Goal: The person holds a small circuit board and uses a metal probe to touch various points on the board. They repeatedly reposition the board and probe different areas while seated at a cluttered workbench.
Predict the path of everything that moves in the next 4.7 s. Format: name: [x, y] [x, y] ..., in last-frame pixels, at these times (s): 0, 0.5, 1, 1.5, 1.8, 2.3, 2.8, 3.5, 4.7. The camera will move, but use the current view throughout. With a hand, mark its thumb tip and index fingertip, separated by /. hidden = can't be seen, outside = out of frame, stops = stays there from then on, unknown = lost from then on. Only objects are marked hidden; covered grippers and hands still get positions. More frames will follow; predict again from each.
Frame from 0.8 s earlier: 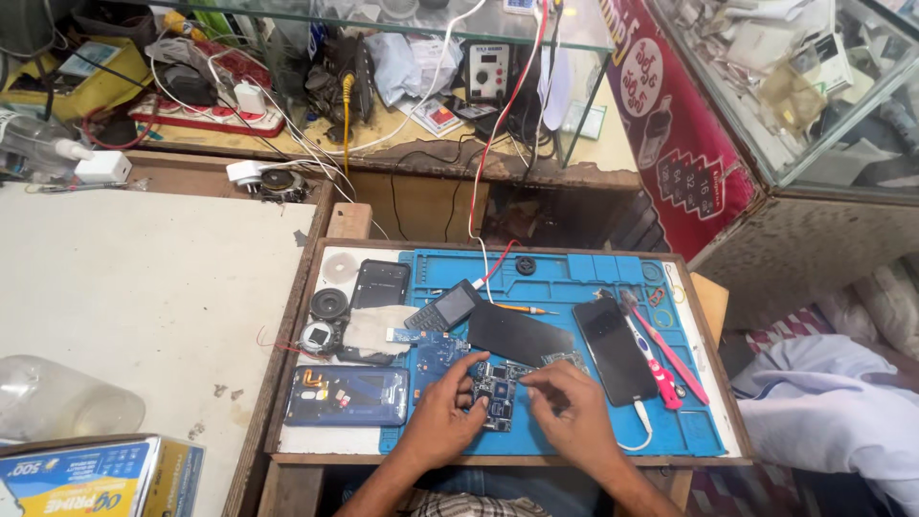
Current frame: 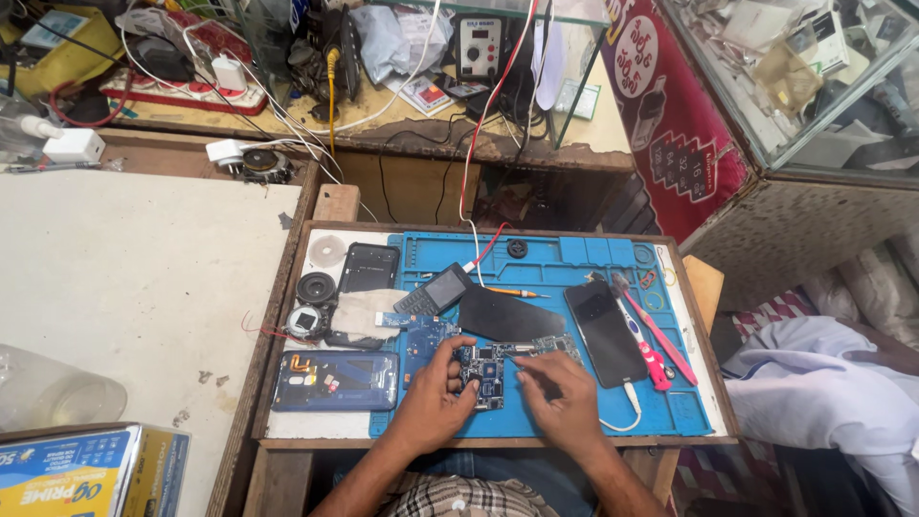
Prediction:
thin metal probe: [517, 363] [512, 371] [504, 373] [505, 373] [502, 378] [504, 375] [503, 374] [510, 377] [509, 378]
right hand: [522, 378]/[521, 359] [517, 381]/[516, 372] [505, 388]/[504, 380] [507, 391]/[505, 381] [505, 397]/[502, 385] [507, 394]/[501, 378] [507, 393]/[501, 378] [507, 381]/[510, 374] [507, 381]/[511, 376]

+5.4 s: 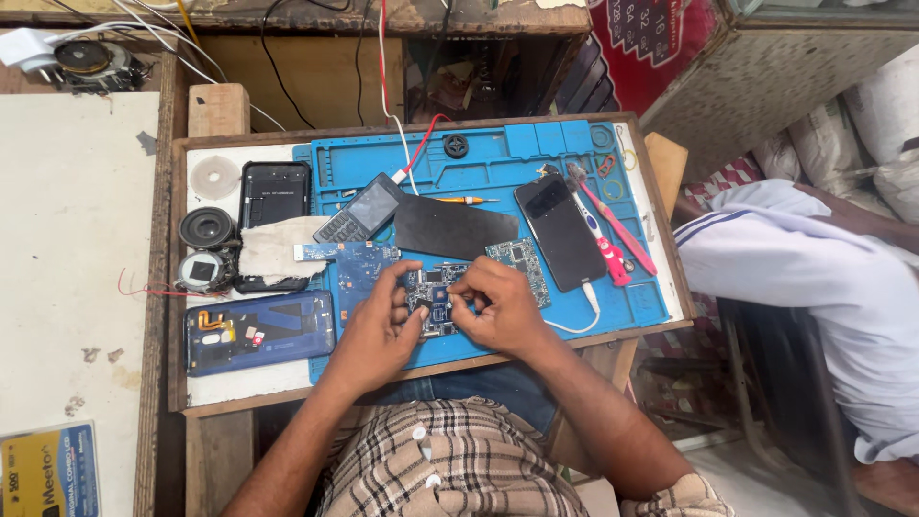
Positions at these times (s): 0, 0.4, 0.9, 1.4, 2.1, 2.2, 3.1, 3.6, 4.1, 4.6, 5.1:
small dark blue circuit board: [434, 299] [433, 299] [432, 298] [432, 300] [429, 301] [428, 302] [424, 304] stops
thin metal probe: [455, 294] [450, 300] [451, 301] [452, 300] [448, 298] [446, 303] [442, 305] [462, 284] [479, 269] [459, 287] [452, 296]
left hand: [426, 314]/[420, 262] [425, 314]/[419, 263] [426, 314]/[419, 262] [424, 313]/[418, 262] [420, 315]/[412, 264] [418, 313]/[411, 264] [414, 316]/[406, 264] [408, 315]/[405, 260] [405, 308]/[399, 258] [408, 299]/[409, 282] [403, 302]/[401, 284]
right hand: [454, 300]/[453, 291] [454, 307]/[453, 300] [454, 306]/[453, 301] [453, 306]/[454, 299] [448, 307]/[449, 297] [447, 309]/[446, 300] [445, 311]/[444, 302] [467, 287]/[467, 281] [483, 267]/[484, 261] [463, 291]/[462, 284] [457, 302]/[458, 293]

